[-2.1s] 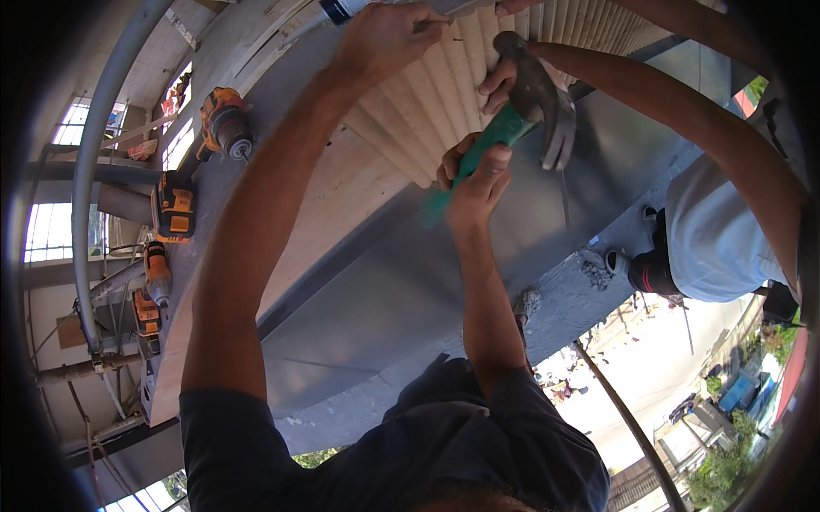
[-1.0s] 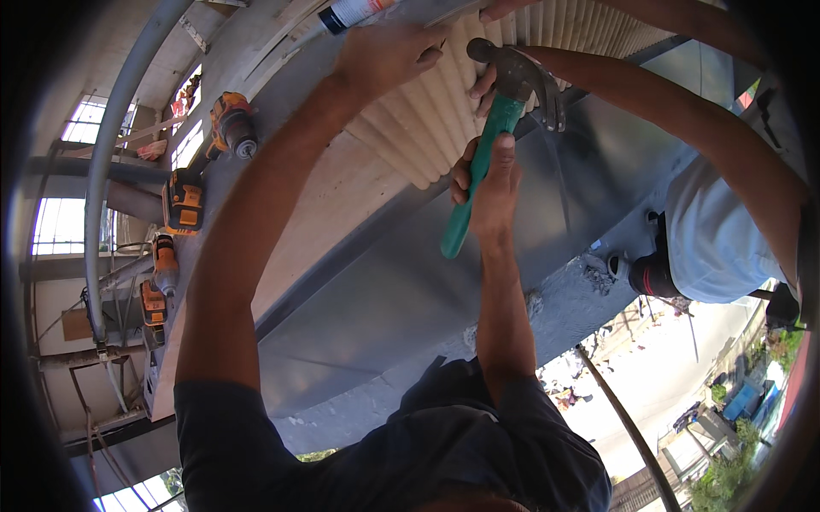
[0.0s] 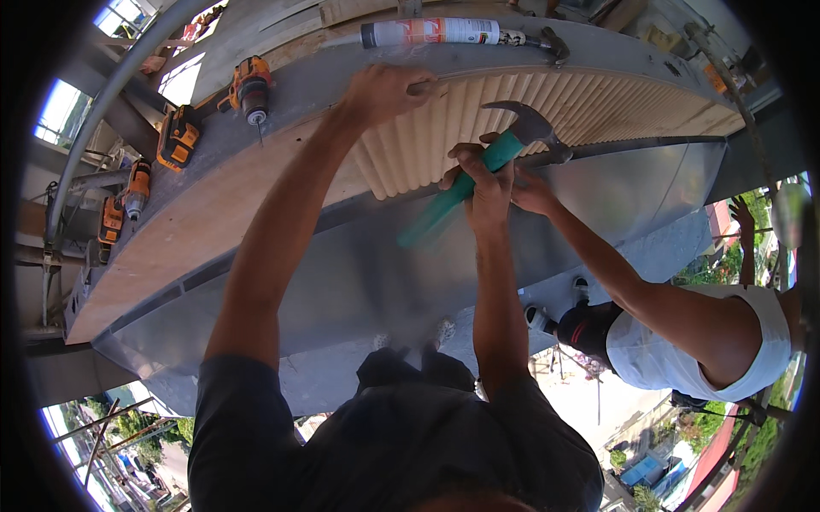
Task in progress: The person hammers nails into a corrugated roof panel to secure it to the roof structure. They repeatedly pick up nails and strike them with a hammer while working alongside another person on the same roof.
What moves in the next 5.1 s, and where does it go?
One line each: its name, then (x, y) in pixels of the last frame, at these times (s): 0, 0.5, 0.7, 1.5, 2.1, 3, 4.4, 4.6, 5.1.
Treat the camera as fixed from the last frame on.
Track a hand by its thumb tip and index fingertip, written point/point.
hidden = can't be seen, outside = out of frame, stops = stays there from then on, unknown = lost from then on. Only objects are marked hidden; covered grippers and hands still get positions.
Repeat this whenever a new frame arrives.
claw hammer with green handle: (495, 156) (455, 133) (452, 134) (454, 135) (455, 137) (459, 146) (482, 241) (483, 287) (492, 284)
left hand: (424, 96)/(425, 79) (440, 94)/(434, 80) (444, 100)/(437, 81) (451, 101)/(445, 81) (448, 96)/(441, 78) (451, 98)/(445, 78) (388, 90)/(402, 93) (366, 280)/(372, 278) (409, 279)/(429, 273)
right hand: (474, 149)/(480, 143) (445, 113)/(454, 119) (443, 112)/(454, 115) (445, 114)/(448, 116) (450, 110)/(449, 120) (455, 111)/(455, 125) (475, 228)/(470, 236) (473, 278)/(473, 283) (470, 280)/(475, 278)

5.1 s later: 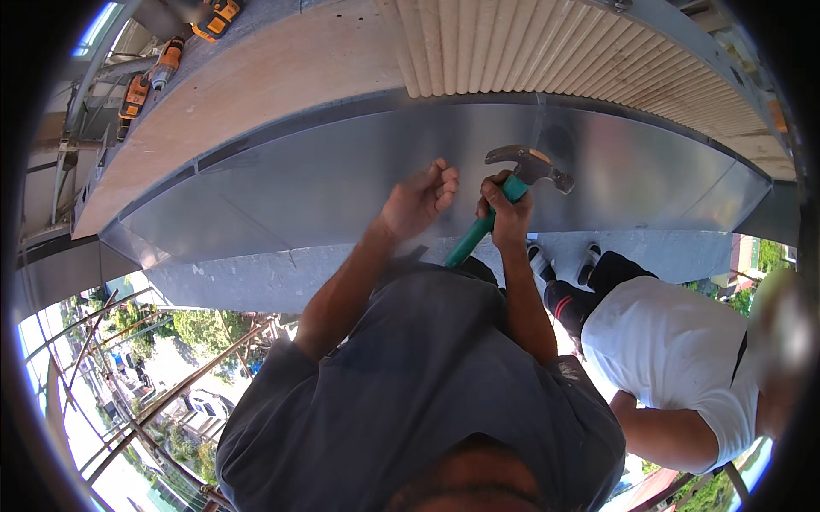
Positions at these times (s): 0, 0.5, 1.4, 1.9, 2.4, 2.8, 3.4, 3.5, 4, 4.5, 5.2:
claw hammer with green handle: (507, 195) (517, 203) (451, 201) (421, 211) (429, 239) (432, 260) (429, 174) (439, 161) (476, 62) (470, 158) (475, 60)
left hand: (423, 166)/(445, 165) (432, 142)/(470, 136) (411, 164)/(429, 147) (392, 209)/(402, 197) (388, 202)/(398, 195) outside outside outside outside stops
right hand: (486, 184)/(492, 184) (492, 181)/(500, 186) (440, 184)/(447, 187) (400, 211)/(408, 210) (411, 234)/(420, 229) (414, 266)/(421, 258) (408, 183)/(414, 166) (416, 170)/(426, 142) (483, 64)/(469, 52) (465, 164)/(439, 140) (467, 80)/(437, 78)

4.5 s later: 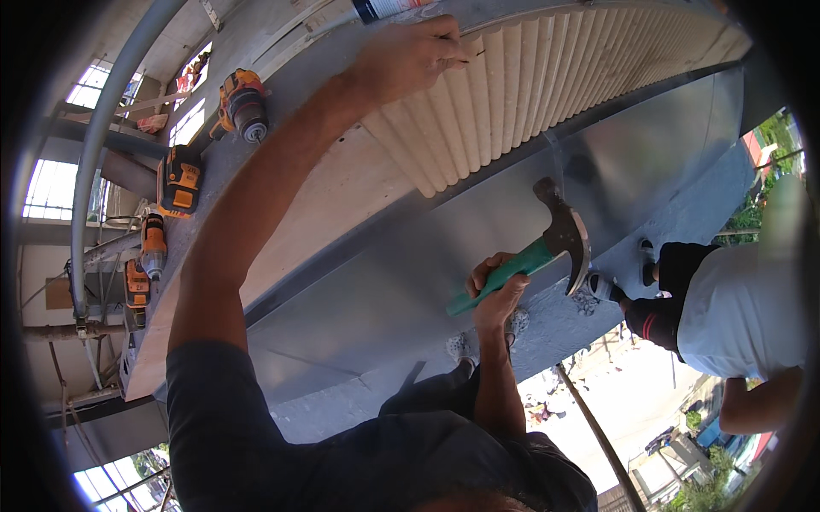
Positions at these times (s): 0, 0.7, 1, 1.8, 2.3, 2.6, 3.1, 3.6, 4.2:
claw hammer with green handle: (534, 256) (494, 139) (484, 138) (488, 143) (509, 147) (503, 144) (482, 139) (505, 159) (490, 145)
left hand: (454, 63)/(462, 57) (453, 65)/(460, 58) (451, 64)/(458, 56) (446, 61)/(457, 54) (451, 61)/(458, 56) (448, 60)/(456, 54) (448, 60)/(455, 54) (449, 61)/(454, 55) (440, 65)/(444, 37)
right hand: (536, 270)/(490, 246) (501, 172)/(458, 178) (505, 174)/(461, 180) (499, 175)/(457, 181) (503, 182)/(460, 177) (496, 180)/(458, 176) (492, 172)/(454, 176) (500, 180)/(458, 175) (491, 176)/(452, 181)

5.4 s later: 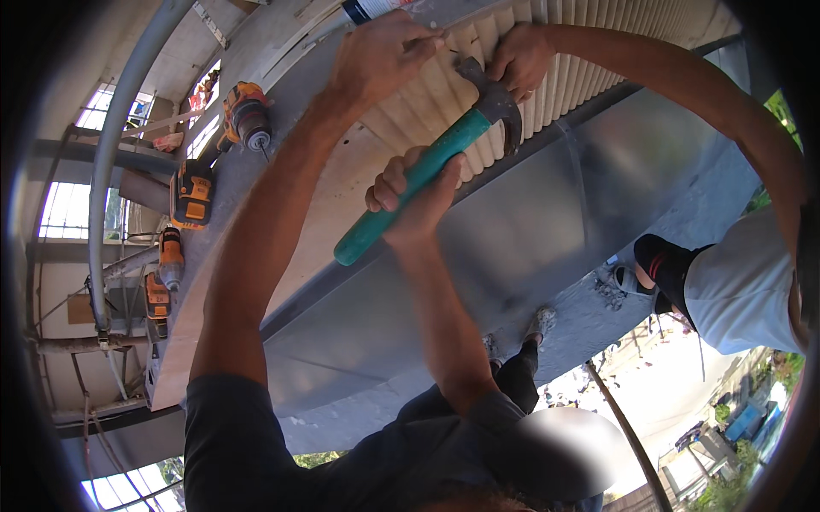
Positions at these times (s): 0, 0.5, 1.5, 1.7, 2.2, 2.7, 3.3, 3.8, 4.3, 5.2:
claw hammer with green handle: (446, 148) (439, 143) (481, 122) (511, 170) (465, 122) (483, 134) (523, 166) (488, 136) (491, 132) (478, 128)
right hand: (470, 156)/(413, 162) (465, 152)/(410, 162) (477, 158)/(432, 154) (491, 182)/(442, 160) (476, 158)/(433, 157) (482, 168)/(437, 161) (501, 195)/(451, 166) (487, 167)/(449, 167) (490, 162)/(448, 167) (485, 156)/(443, 159)

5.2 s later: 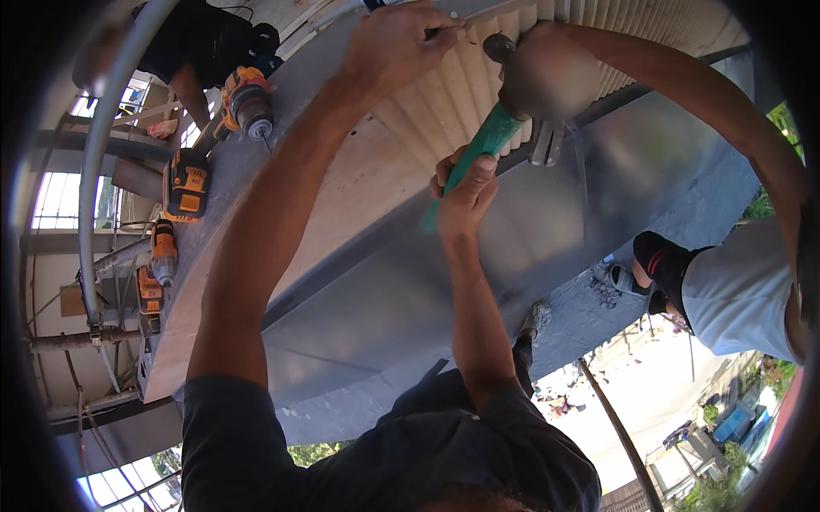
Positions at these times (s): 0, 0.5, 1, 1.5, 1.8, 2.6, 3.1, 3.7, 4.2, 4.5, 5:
claw hammer with green handle: (496, 132) (498, 130) (535, 166) (497, 143) (488, 132) (548, 308) (598, 260) (538, 87) (517, 103) (528, 97) (536, 100)
left hand: (456, 34)/(457, 25) (457, 32)/(456, 22) (452, 34)/(457, 24) (453, 35)/(454, 29) (459, 35)/(451, 23) (440, 14)/(439, 6) (432, 32)/(430, 26) (437, 36)/(432, 32) (430, 18)/(425, 13) (445, 41)/(477, 20) (443, 45)/(491, 33)
right hand: (504, 162)/(456, 161) (501, 160)/(457, 162) (519, 180)/(469, 162) (509, 178)/(458, 162) (499, 173)/(453, 160) (543, 318)/(528, 308) (578, 267)/(586, 235) (531, 43)/(550, 59) (519, 56)/(536, 59) (518, 50)/(538, 54) (516, 59)/(538, 50)

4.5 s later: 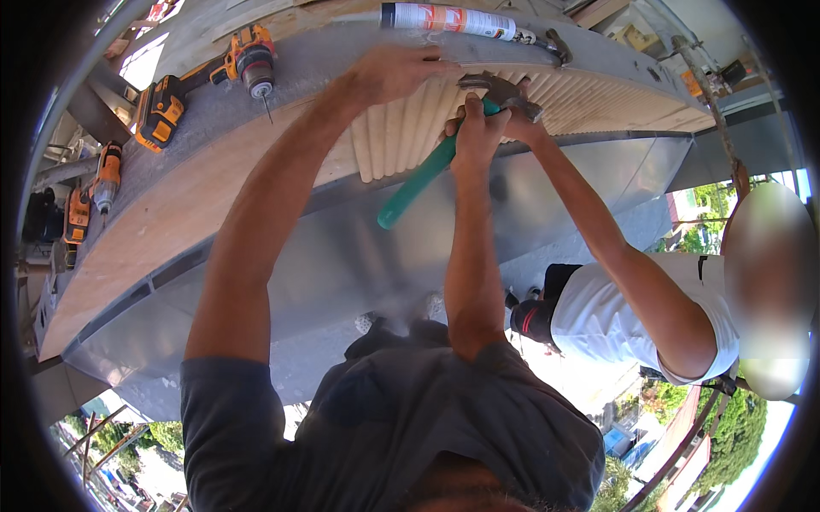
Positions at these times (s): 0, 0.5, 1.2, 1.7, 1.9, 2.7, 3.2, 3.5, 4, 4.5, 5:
claw hammer with green handle: (461, 132) (467, 135) (462, 135) (460, 131) (459, 135) (448, 139) (462, 136) (458, 141) (472, 144) (479, 122) (476, 138)
left hand: (421, 72)/(452, 66) (417, 73)/(456, 78) (420, 72)/(460, 78) (419, 71)/(457, 77) (421, 73)/(463, 77) (420, 73)/(462, 75) (424, 71)/(463, 77) (422, 72)/(460, 78) (423, 72)/(467, 76) (414, 77)/(458, 77) (405, 73)/(449, 72)
right hand: (470, 98)/(482, 104) (465, 103)/(484, 101) (461, 107)/(483, 101) (462, 104)/(481, 103) (462, 100)/(478, 102) (459, 99)/(468, 100) (486, 96)/(472, 106) (479, 97)/(468, 105) (484, 91)/(469, 93) (481, 97)/(463, 96) (467, 118)/(448, 111)

